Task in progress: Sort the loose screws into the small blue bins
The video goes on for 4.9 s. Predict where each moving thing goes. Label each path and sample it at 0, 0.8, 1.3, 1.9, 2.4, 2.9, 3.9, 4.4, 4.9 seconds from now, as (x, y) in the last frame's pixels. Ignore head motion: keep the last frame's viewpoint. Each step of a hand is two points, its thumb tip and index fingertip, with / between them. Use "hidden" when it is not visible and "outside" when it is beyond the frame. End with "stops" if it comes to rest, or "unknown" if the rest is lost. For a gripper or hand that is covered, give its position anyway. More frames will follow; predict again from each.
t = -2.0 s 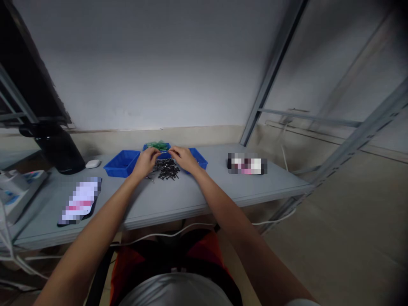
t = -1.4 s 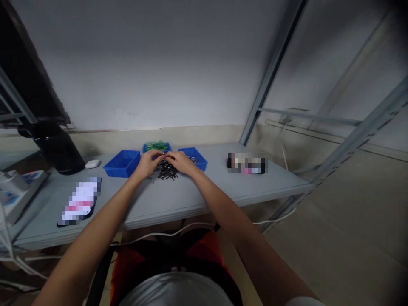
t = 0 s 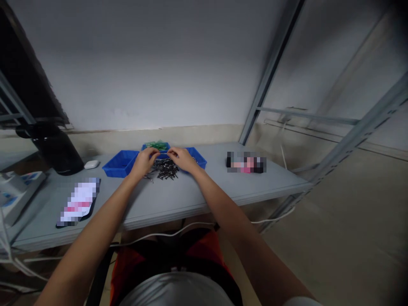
left hand: (159, 154)/(160, 155) (160, 156)/(161, 154) (160, 171)/(160, 174) (154, 169)/(158, 170) (154, 167)/(159, 164) (159, 162)/(161, 163) (153, 165)/(155, 167) (156, 158)/(158, 158) (161, 154)/(163, 154)
right hand: (167, 154)/(166, 156) (170, 148)/(168, 155) (174, 148)/(172, 148) (164, 155)/(159, 154) (160, 162)/(157, 161) (166, 147)/(162, 145) (166, 153)/(162, 151) (165, 154)/(163, 153) (165, 154)/(163, 157)

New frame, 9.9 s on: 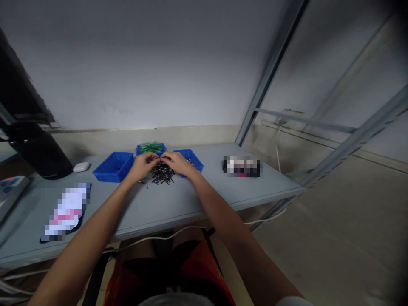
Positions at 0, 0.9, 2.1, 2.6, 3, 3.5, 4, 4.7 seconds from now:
small dark metal screw: hidden hidden hidden hidden (170, 151) (164, 154) (160, 159) (160, 158)
left hand: (160, 159)/(160, 160) (158, 160)/(159, 160) (162, 162)/(163, 164) (151, 170)/(152, 171) (148, 171)/(150, 172) (152, 165)/(154, 166) (158, 160)/(160, 159) (158, 159)/(160, 158)
right hand: (161, 159)/(158, 161) (163, 156)/(161, 159) (163, 152)/(160, 155) (180, 150)/(179, 152) (171, 152)/(168, 152) (165, 155)/(162, 155) (162, 160)/(159, 162) (162, 159)/(159, 163)

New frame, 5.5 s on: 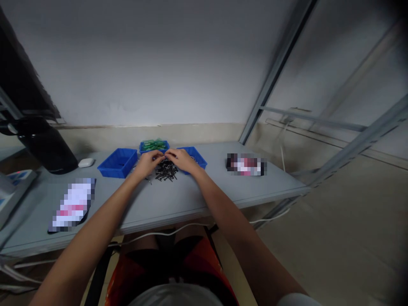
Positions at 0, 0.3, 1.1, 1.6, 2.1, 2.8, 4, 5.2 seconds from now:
left hand: (164, 157)/(165, 157) (164, 155)/(164, 156) (163, 158)/(163, 158) (163, 158)/(163, 158) (163, 157)/(164, 157) (163, 159)/(164, 159) (164, 161)/(164, 163) (152, 166)/(154, 167)
right hand: (166, 155)/(164, 158) (166, 157)/(163, 160) (167, 156)/(163, 157) (167, 156)/(164, 157) (167, 159)/(165, 161) (167, 155)/(165, 158) (166, 153)/(164, 155) (188, 149)/(186, 151)

